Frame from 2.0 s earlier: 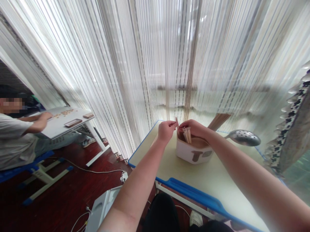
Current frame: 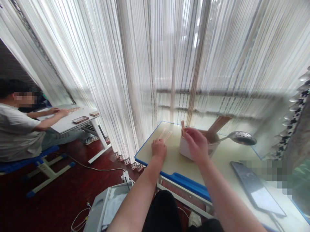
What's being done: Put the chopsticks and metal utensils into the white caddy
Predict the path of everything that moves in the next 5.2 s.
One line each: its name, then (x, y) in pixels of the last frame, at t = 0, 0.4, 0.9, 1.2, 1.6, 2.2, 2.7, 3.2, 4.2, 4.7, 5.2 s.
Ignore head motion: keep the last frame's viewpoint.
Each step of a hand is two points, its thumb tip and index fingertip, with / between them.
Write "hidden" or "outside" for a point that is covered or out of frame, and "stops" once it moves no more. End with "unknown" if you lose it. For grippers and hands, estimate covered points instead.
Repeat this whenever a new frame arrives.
wooden chopstick: hidden (167, 140) (167, 140) (165, 139) (166, 135) (153, 140) (160, 142) (162, 142) (164, 133) (176, 114) (185, 116)
left hand: (164, 145)/(164, 142) (161, 146)/(161, 145) (160, 147)/(161, 145) (163, 144)/(163, 144) (162, 143)/(160, 140) (161, 144)/(160, 142) (166, 148)/(167, 145) (165, 145)/(168, 144) (166, 136)/(166, 135) (178, 116)/(177, 115) (187, 123)/(187, 121)
right hand: (187, 133)/(184, 130) (175, 152)/(174, 150) (176, 153)/(174, 153) (177, 152)/(175, 153) (176, 152)/(175, 153) (176, 152)/(175, 152) (173, 154)/(172, 153) (173, 155)/(171, 156) (173, 150)/(170, 150) (187, 126)/(186, 131) (187, 116)/(186, 115)

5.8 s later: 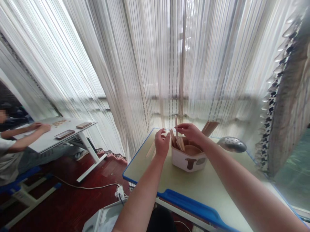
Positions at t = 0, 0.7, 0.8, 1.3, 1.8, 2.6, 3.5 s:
wooden chopstick: (177, 130) (174, 137) (174, 138) (172, 137) (171, 137) hidden hidden
left hand: (169, 133)/(165, 129) (172, 134)/(172, 131) (173, 134)/(172, 131) (173, 134)/(173, 132) (172, 135)/(172, 133) (160, 138)/(160, 137) (142, 156)/(143, 153)
right hand: (176, 129)/(175, 128) (177, 138)/(174, 136) (177, 138)/(174, 136) (176, 138)/(173, 136) (175, 138)/(173, 136) (180, 123)/(179, 120) (154, 164)/(153, 161)

